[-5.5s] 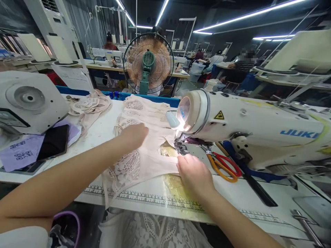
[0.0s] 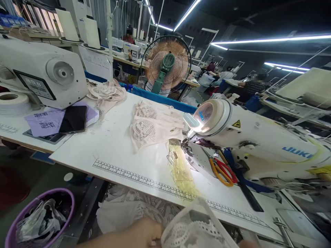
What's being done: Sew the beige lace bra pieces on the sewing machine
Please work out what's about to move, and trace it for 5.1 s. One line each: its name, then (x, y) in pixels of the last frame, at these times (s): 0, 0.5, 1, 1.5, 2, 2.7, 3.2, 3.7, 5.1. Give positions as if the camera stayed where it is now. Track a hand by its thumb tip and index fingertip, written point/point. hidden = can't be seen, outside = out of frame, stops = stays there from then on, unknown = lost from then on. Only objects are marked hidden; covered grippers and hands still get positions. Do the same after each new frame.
beige lace bra: (197, 229) (145, 148) (145, 135) (144, 137) (145, 134) (145, 134) (145, 134) (145, 132) (150, 132)

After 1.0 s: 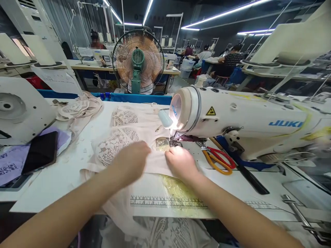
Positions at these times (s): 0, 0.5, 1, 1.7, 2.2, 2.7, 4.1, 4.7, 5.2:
beige lace bra: (124, 148) (125, 150) (125, 147) (126, 146) (125, 147) (126, 144) (128, 144) (125, 142) (130, 144)
left hand: (144, 156)/(153, 156) (168, 160)/(168, 151) (170, 155)/(168, 150) (170, 157)/(167, 151) (170, 157)/(169, 150) (168, 151)/(166, 147) (161, 158)/(172, 158) (158, 149)/(168, 149) (133, 149)/(139, 141)
right hand: (171, 156)/(168, 160) (185, 177)/(175, 172) (182, 181)/(173, 174) (183, 182)/(174, 174) (181, 181)/(173, 174) (177, 177)/(170, 168) (180, 178)/(173, 173) (181, 180)/(172, 173) (124, 215)/(123, 207)

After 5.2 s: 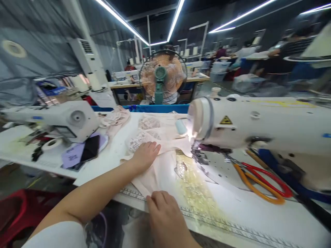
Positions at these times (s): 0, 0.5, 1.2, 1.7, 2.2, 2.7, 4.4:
beige lace bra: (150, 148) (152, 186) (152, 161) (150, 162) (148, 156) (148, 155) (147, 149)
left hand: (153, 153)/(159, 147) (149, 158)/(154, 156) (175, 150)/(177, 147) (182, 151)/(181, 151) (185, 168)/(189, 160) (188, 165)/(190, 158) (185, 164)/(193, 165)
right hand: (142, 209)/(141, 201) (178, 221)/(176, 199) (181, 183)/(179, 176) (182, 176)/(177, 169) (198, 188)/(190, 178) (199, 186)/(192, 176) (200, 183)/(192, 172)

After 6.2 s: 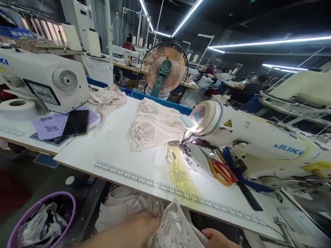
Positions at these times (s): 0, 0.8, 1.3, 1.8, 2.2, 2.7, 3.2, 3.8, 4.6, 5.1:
beige lace bra: (175, 229) (144, 143) (144, 141) (146, 138) (145, 136) (146, 136) (148, 136) (148, 136) (151, 132) (162, 144)

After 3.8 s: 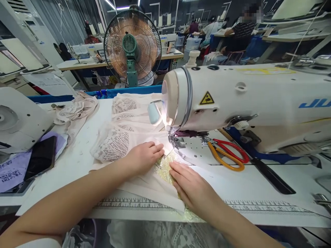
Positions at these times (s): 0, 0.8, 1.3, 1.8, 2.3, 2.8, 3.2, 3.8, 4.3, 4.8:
beige lace bra: (122, 146) (123, 141) (144, 166) (132, 170) (131, 165) (128, 159) (129, 156) (130, 152) (130, 150) (130, 149)
left hand: (154, 157)/(163, 151) (150, 145)/(159, 141) unknown
right hand: (176, 180)/(168, 172) (168, 193)/(161, 185) (176, 199)/(172, 195) (188, 171)/(192, 179) (168, 174)/(166, 163) (162, 173)/(157, 163) (177, 180)/(171, 168) (176, 176)/(171, 163) (177, 176)/(170, 165) (175, 174)/(169, 159)

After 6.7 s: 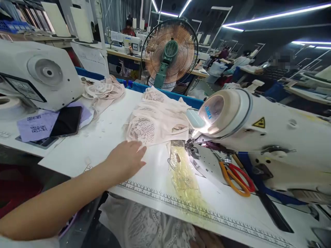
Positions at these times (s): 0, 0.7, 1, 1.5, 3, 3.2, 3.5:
beige lace bra: (154, 124) (165, 103) stops
beige lace bra: hidden (204, 224) (153, 160) (146, 144) (146, 135) stops

